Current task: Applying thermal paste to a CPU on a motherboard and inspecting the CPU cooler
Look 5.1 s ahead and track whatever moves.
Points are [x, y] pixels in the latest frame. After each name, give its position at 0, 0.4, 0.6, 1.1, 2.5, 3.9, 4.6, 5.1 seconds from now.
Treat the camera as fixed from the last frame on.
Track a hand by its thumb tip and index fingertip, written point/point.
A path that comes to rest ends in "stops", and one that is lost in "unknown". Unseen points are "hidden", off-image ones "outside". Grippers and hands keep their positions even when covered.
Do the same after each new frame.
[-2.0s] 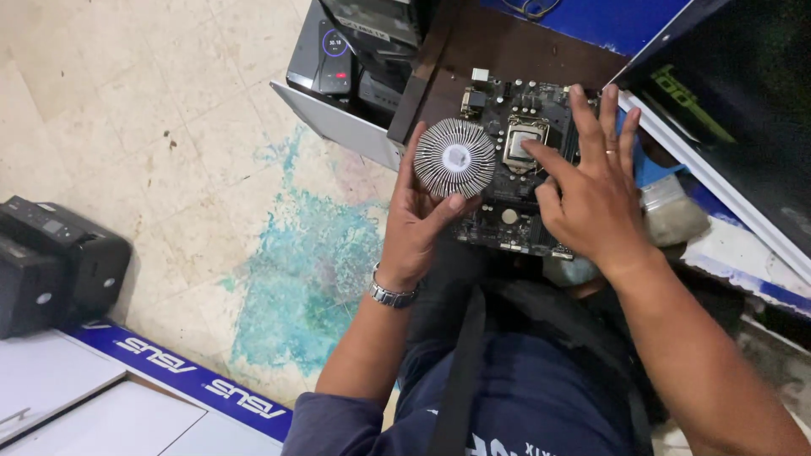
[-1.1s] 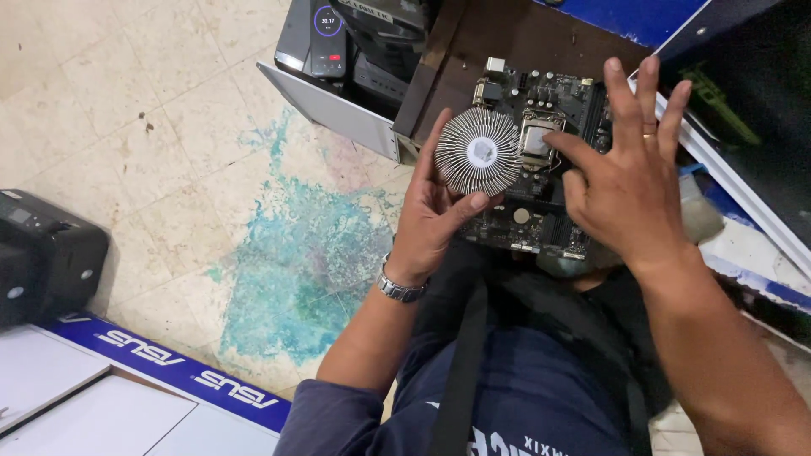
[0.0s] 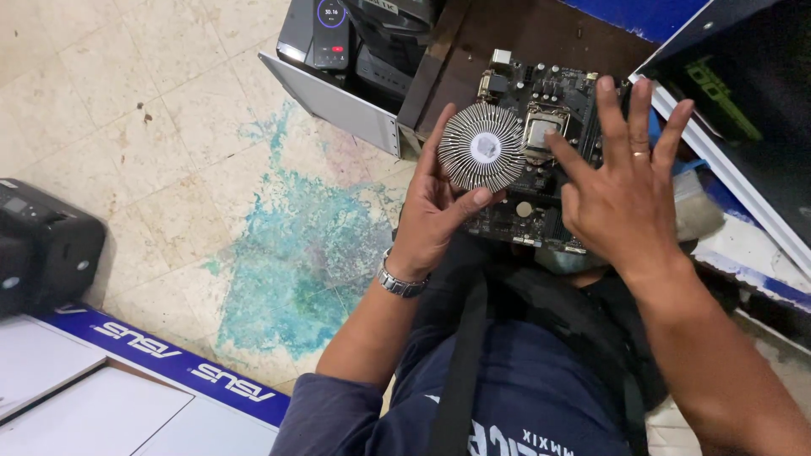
round finned aluminium heatsink: [484, 147] [484, 148] [485, 146] [483, 146] [474, 158] [557, 209] [754, 298] [756, 271]
left hand: [489, 192]/[448, 109] [490, 193]/[449, 110] [490, 192]/[449, 107] [494, 197]/[449, 109] [487, 214]/[439, 122] [562, 271]/[539, 164] [690, 363]/[712, 274] [706, 362]/[715, 288]
right hand: [574, 181]/[538, 122] [576, 174]/[543, 132] [577, 167]/[543, 128] [603, 165]/[569, 133] [627, 173]/[586, 124] [584, 298]/[728, 213] [719, 321]/outside [734, 296]/outside

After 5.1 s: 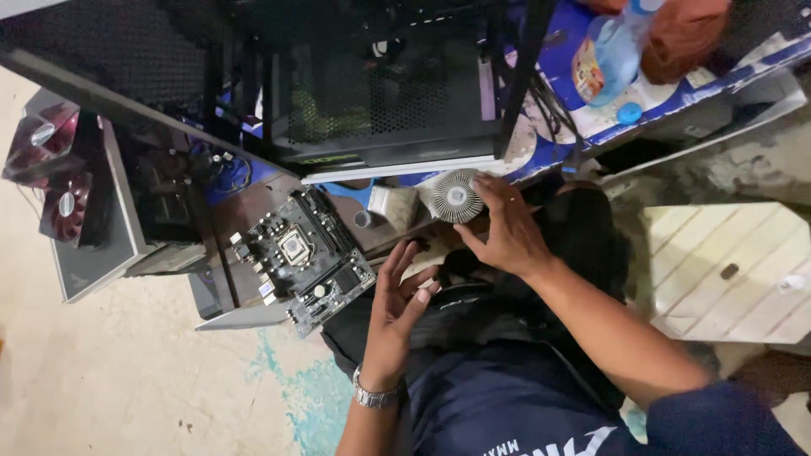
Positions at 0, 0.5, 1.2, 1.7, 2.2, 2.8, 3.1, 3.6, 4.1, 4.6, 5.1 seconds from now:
crumpled white tissue: hidden [804, 281] [804, 281] [809, 280] [742, 278] [721, 288] [721, 274] [748, 257] [761, 260] [741, 253] [766, 245]
left hand: [427, 291]/[402, 243] [458, 280]/[439, 236] [495, 284]/[481, 240] [558, 302]/[554, 257] [724, 287]/[739, 262] [686, 292]/[694, 275] [692, 277]/[695, 267] [684, 238]/[722, 247] [745, 282]/[762, 232] [728, 252]/[739, 235] [748, 250]/[757, 225]
right hand: [453, 224]/[471, 181] [470, 215]/[487, 181] [610, 247]/[640, 220] [799, 288]/outside [740, 299]/outside [742, 291]/outside [744, 267]/outside [769, 302]/[767, 252] [763, 294]/[755, 244] [791, 295]/[766, 265] outside/[795, 256]

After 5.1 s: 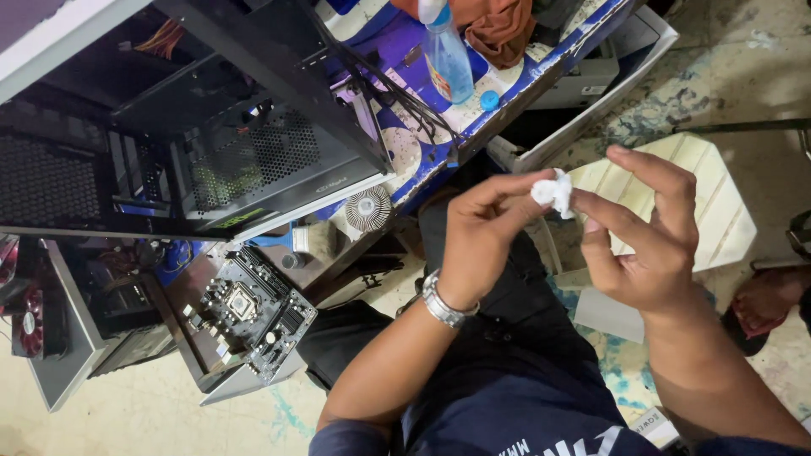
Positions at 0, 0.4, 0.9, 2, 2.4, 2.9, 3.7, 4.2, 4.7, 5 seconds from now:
crumpled white tissue: [554, 193] [571, 200] [569, 227] [552, 215] [561, 203] [591, 226] [583, 208] [662, 201] [582, 248] [582, 248]
left hand: [548, 200]/[547, 177] [561, 225]/[560, 196] [563, 227]/[566, 211] [549, 232]/[546, 222] [564, 221]/[558, 195] [585, 233]/[588, 214] [556, 233]/[545, 206] [401, 267]/[411, 254] [310, 349]/[305, 332] [176, 418]/[186, 402]
right hand: [597, 209]/[575, 196] [629, 201]/[582, 208] [600, 242]/[580, 224] [590, 219]/[554, 212] [593, 200]/[560, 207] [609, 235]/[614, 229] [577, 213]/[582, 197] [651, 201]/[673, 171] [356, 251]/[361, 202] [336, 249]/[346, 207]

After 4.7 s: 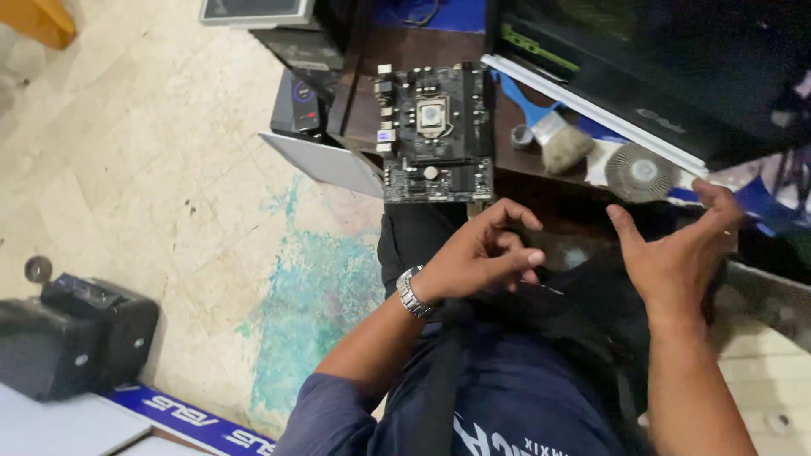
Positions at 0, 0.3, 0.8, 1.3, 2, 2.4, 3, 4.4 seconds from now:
round finned aluminium heatsink: [640, 172] [640, 172] [636, 188] [657, 208] [693, 283] [683, 294] [639, 288] [632, 268]
black cooler fan with push pins: outside outside outside outside [639, 229] [619, 270] [600, 252] [604, 244]
left hand: [539, 257]/[534, 234] [365, 176]/[374, 169] [392, 5]/outside outside [600, 237]/[613, 182] [596, 313]/[621, 215] [575, 285]/[605, 208] [574, 270]/[588, 234]
right hand: [616, 210]/[705, 187] [589, 183]/[681, 173] [600, 193]/[675, 178] [634, 214]/[708, 199] [670, 336]/outside [655, 343]/outside [622, 336]/[767, 300] [611, 308]/[721, 270]

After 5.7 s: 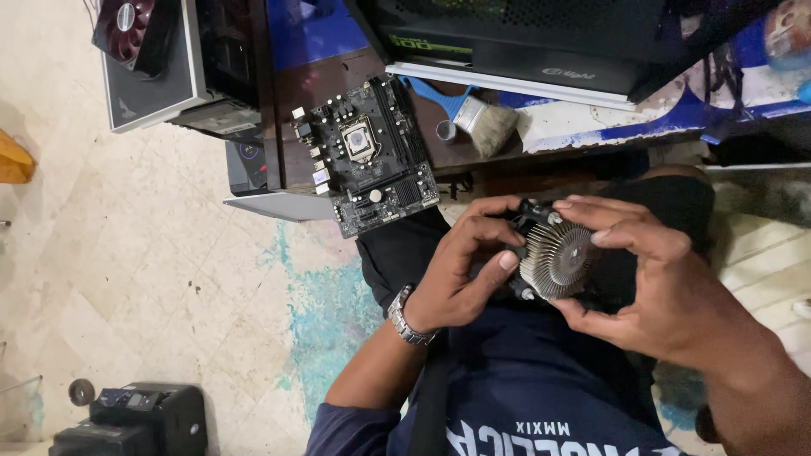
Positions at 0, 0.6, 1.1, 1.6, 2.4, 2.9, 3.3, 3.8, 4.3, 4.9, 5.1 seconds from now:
round finned aluminium heatsink: [560, 258] [569, 232] [575, 235] [578, 222] [583, 207] [572, 209] [565, 215] [565, 249] [557, 260] [554, 265] [564, 269]
black cooler fan with push pins: [527, 247] [537, 231] [534, 226] [540, 205] [542, 204] [533, 204] [528, 208] [533, 245] [528, 257] [530, 267] [538, 270]
left hand: [508, 257]/[518, 240] [534, 283]/[516, 194] [522, 264]/[519, 179] [527, 245]/[535, 219] [554, 275]/[524, 236] [538, 258]/[537, 248] [533, 265]/[532, 257] [528, 298]/[531, 200] [518, 300]/[524, 222] [520, 314]/[520, 245] [529, 316]/[530, 248]
right hand: [553, 305]/[596, 243] [566, 263]/[643, 188] [558, 299]/[634, 193] [553, 271]/[643, 186] [573, 263]/[660, 166] [560, 266]/[648, 168] [555, 276]/[639, 176] [570, 316]/[655, 221] [566, 314]/[646, 233] [577, 306]/[632, 245] [581, 301]/[669, 249]

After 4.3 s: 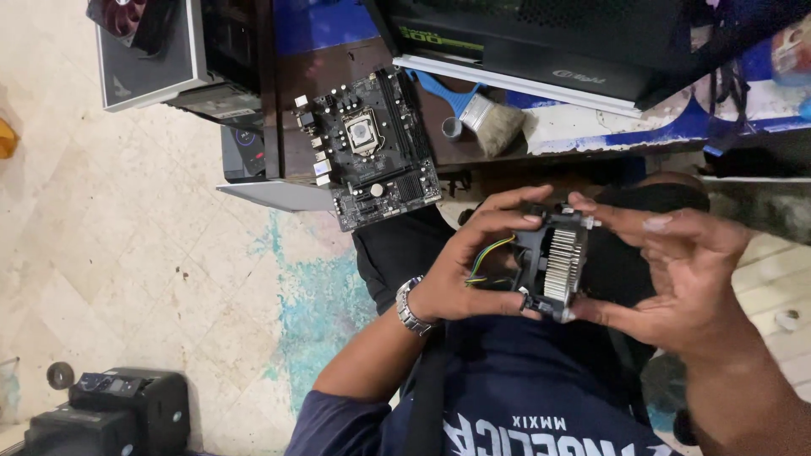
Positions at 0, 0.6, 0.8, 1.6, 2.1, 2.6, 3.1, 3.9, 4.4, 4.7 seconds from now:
round finned aluminium heatsink: [565, 263] [562, 269] [572, 273] [595, 299] [581, 284] [579, 284] [564, 272] [577, 288] [570, 293] [567, 293]
black cooler fan with push pins: [536, 260] [537, 269] [546, 273] [563, 294] [547, 284] [544, 279] [529, 271] [543, 279] [535, 284] [532, 284]
left hand: [525, 302]/[535, 224] [526, 316]/[530, 247] [536, 319]/[541, 251] [553, 348]/[558, 253] [528, 332]/[547, 256] [549, 319]/[553, 261] [537, 302]/[531, 250] [548, 326]/[536, 204] [544, 329]/[549, 242] [543, 330]/[542, 241]
right hand: [570, 318]/[658, 241] [580, 310]/[641, 252] [584, 305]/[679, 258] [611, 346]/[730, 269] [590, 343]/[681, 262] [583, 338]/[661, 255] [566, 317]/[625, 247] [577, 340]/[673, 276] [565, 338]/[645, 271] [562, 339]/[645, 276]

